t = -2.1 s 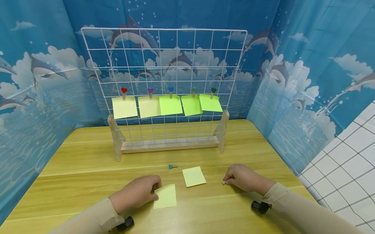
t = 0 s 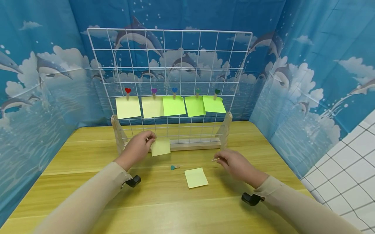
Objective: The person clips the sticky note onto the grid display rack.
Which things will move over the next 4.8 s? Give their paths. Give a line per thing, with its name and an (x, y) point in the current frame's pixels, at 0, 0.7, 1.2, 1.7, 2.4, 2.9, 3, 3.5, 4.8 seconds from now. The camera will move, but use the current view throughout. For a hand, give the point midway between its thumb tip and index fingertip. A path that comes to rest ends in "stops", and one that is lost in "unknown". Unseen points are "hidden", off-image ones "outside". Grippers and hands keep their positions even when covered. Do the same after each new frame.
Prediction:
pale yellow sticky note: (161, 147) (161, 138) stops
yellow heart wooden clip: (216, 159) (207, 152) (201, 151) (197, 149) (179, 136) (171, 128) (170, 127) (165, 126) (163, 126)
left hand: (161, 140) (162, 132) stops
right hand: (221, 160) (213, 152) (208, 151) (203, 149) (185, 136) (176, 129) (175, 128) (172, 126) (171, 128)

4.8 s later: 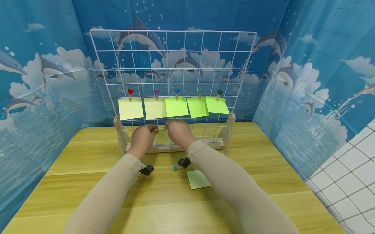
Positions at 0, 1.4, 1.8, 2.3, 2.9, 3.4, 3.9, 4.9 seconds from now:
right hand: (173, 128) (171, 127) (171, 127) (170, 126) (170, 125) (177, 128) (183, 130) (188, 136)

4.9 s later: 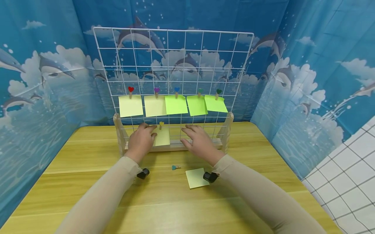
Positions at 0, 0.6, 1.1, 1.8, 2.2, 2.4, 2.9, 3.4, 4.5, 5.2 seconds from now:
left hand: (163, 131) (163, 130) (169, 135) (172, 146) (173, 150) (174, 152) (176, 156) (179, 161) (181, 165) (182, 167)
right hand: (187, 134) (192, 138) (196, 145) unknown

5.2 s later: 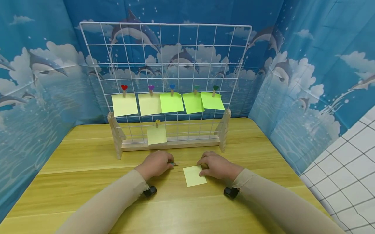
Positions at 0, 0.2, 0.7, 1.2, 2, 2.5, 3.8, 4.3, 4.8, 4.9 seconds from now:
pale yellow sticky note: (195, 175) (195, 175) (195, 175) (195, 176) (195, 176) (195, 170) (186, 135) (185, 131) stops
right hand: (204, 170) (204, 170) (204, 169) (205, 168) (205, 167) (204, 159) (196, 130) (196, 126) stops

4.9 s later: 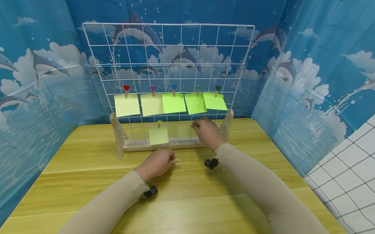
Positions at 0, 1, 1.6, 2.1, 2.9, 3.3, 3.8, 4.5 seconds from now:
teal heart wooden clip: (176, 160) (178, 154) (177, 141) (177, 134) (179, 125) (180, 124) stops
left hand: (181, 161) (182, 156) (182, 144) (183, 134) (184, 125) stops

